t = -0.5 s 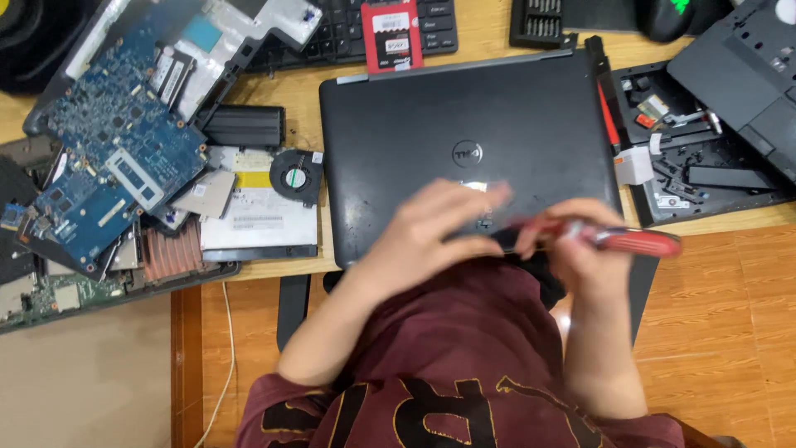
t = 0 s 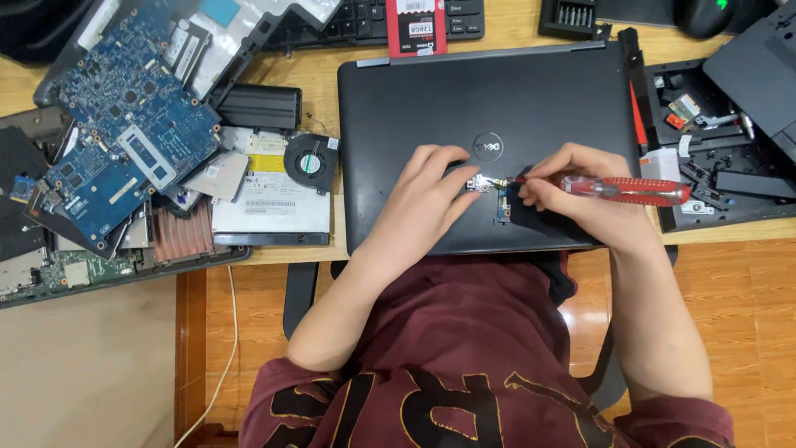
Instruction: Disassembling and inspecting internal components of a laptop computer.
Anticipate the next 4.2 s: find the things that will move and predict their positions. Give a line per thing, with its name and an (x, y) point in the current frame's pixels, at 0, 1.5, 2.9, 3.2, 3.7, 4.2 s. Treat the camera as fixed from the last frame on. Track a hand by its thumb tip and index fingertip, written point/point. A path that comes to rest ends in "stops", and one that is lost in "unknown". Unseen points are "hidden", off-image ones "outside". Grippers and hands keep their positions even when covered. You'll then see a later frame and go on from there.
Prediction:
red-handled screwdriver: (609, 188) (597, 210) (599, 204) stops
right hand: (534, 181)/(535, 178) (525, 200)/(515, 186) stops

